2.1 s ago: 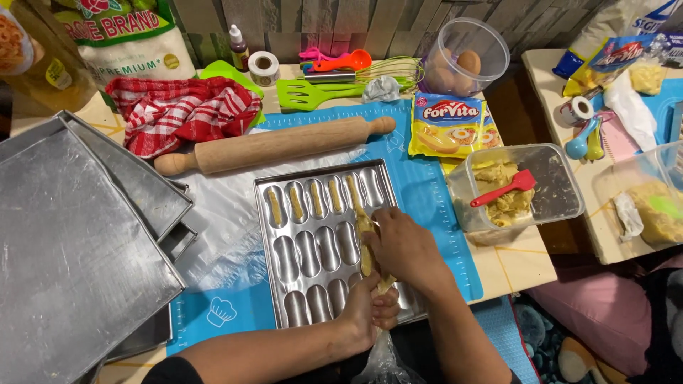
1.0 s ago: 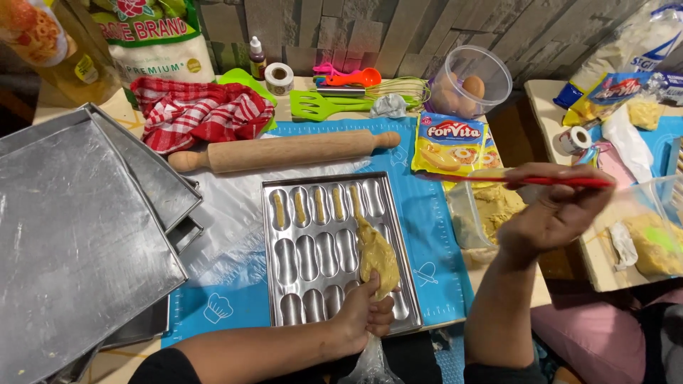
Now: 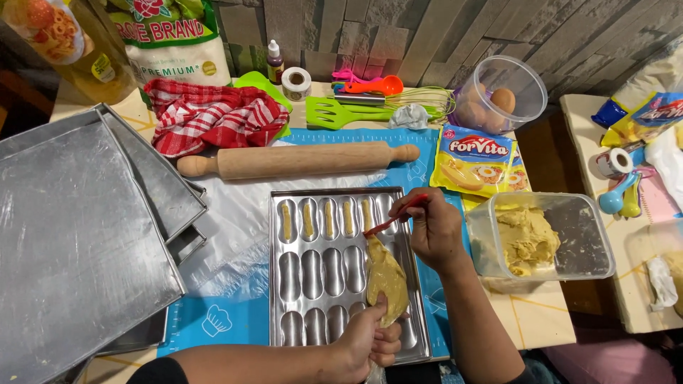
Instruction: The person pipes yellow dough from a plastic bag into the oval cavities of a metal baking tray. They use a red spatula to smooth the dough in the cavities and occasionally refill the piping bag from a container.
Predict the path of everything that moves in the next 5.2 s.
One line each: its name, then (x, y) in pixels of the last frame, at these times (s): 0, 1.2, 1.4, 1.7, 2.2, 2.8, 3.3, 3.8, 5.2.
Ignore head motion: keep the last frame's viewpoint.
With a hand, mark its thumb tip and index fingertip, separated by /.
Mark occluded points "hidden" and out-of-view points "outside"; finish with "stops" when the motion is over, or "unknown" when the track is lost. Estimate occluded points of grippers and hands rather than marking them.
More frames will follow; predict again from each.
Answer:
plastic piping bag of yellow dough: (386, 286) (417, 300) (433, 309) (421, 305) (383, 311) (413, 290) (423, 272) (413, 271) (402, 265)
red silicone spatula: (395, 218) (518, 202) (632, 242) (637, 227) (560, 238) stops
left hand: (385, 297)/(394, 322) (411, 314)/(412, 350) (424, 330)/(435, 328) (415, 331)/(427, 341) (389, 341)/(409, 340) (413, 305)/(426, 321) (430, 301)/(431, 296) (415, 287)/(423, 284) (401, 260)/(420, 279)
right hand: (414, 204)/(404, 202) (581, 213)/(575, 207) outside outside outside (410, 276)/(393, 273) (405, 223)/(401, 233) (401, 224)/(402, 233) (396, 215)/(401, 229)

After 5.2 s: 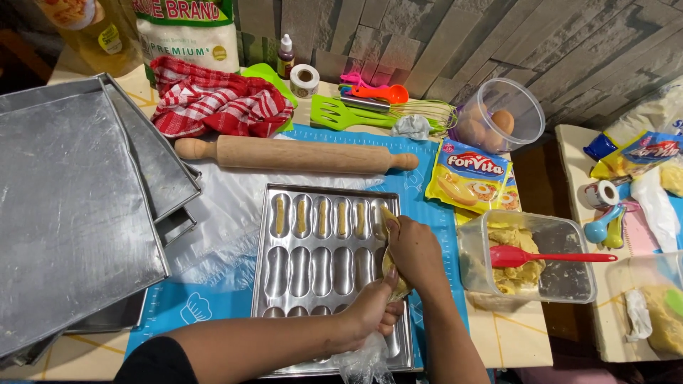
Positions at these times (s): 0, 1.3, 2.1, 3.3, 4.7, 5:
plastic piping bag of yellow dough: (393, 271) (388, 273) (390, 278) (394, 282) (403, 293) (404, 293)
left hand: (393, 266)/(410, 286) (393, 280)/(399, 291) (396, 282)/(396, 298) (400, 284)/(401, 305) (406, 292)/(408, 309) (406, 292)/(410, 308)
right hand: (392, 220)/(395, 235) (390, 222)/(395, 237) (387, 227)/(394, 243) (392, 240)/(400, 254) (399, 247)/(406, 268) (401, 250)/(407, 268)

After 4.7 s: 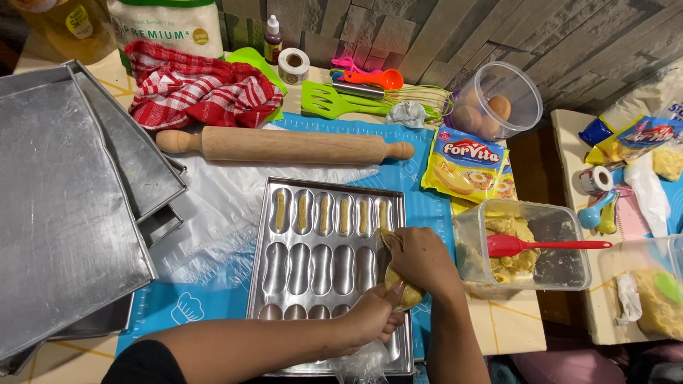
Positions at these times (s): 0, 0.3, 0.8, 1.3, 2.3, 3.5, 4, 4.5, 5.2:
plastic piping bag of yellow dough: (400, 286) (401, 285) (404, 288) (406, 290) (407, 291) (384, 294) (296, 293) (228, 293) (227, 333)
left hand: (403, 285)/(405, 301) (403, 284)/(407, 301) (405, 286)/(410, 302) (406, 286)/(407, 304) (412, 290)/(413, 297) (374, 310)/(370, 281) (285, 321)/(290, 287) (217, 322)/(214, 287) (206, 367)/(217, 302)
right hand: (396, 239)/(403, 260) (398, 242)/(404, 261) (396, 242)/(407, 262) (395, 246)/(406, 262) (395, 251)/(415, 265) (498, 268)/(491, 258) (614, 284)/(629, 279) (590, 239)/(599, 231) (623, 232)/(615, 224)

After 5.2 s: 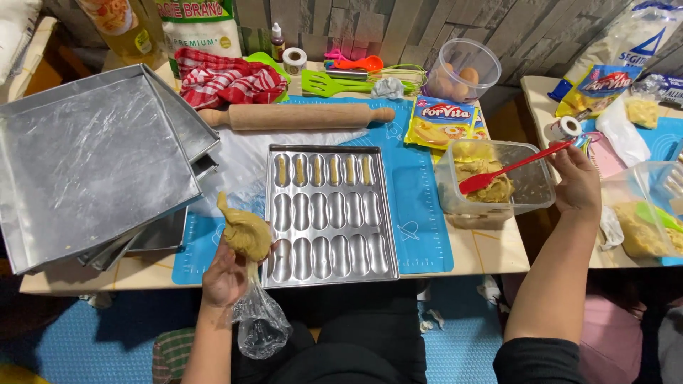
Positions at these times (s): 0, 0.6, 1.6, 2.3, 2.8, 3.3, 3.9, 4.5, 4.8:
plastic piping bag of yellow dough: (246, 235) (244, 243) (233, 246) (231, 246) (261, 244) (300, 256) (308, 257) (307, 265) (310, 261)
red silicone spatula: (514, 166) (532, 184) (524, 189) stops
left hand: (233, 252)/(238, 216) (244, 251)/(250, 227) (232, 251)/(239, 223) (226, 249)/(239, 231) (270, 257)/(263, 222) (303, 277)/(301, 242) (322, 285)/(309, 250) (317, 282)/(319, 259) (310, 279)/(321, 261)
right hand: (560, 147)/(555, 144) (595, 197)/(593, 200) (397, 214)/(401, 200) (393, 212)/(394, 197) (390, 218)/(393, 198) (314, 236)/(287, 230) (310, 228)/(303, 224) (298, 231)/(288, 230) (304, 224)/(299, 227)

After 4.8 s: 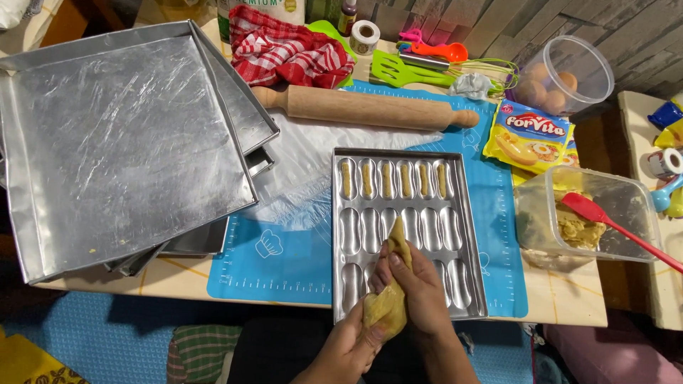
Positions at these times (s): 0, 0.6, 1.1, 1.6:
plastic piping bag of yellow dough: (388, 300) (372, 300) (360, 295) (354, 287)
left hand: (386, 322)/(391, 293) (376, 324)/(386, 331) (373, 319)/(359, 349) (368, 304)/(358, 329)
right hand: (389, 256)/(382, 259) (365, 237)/(355, 253) (358, 233)/(355, 249) (356, 241)/(357, 250)

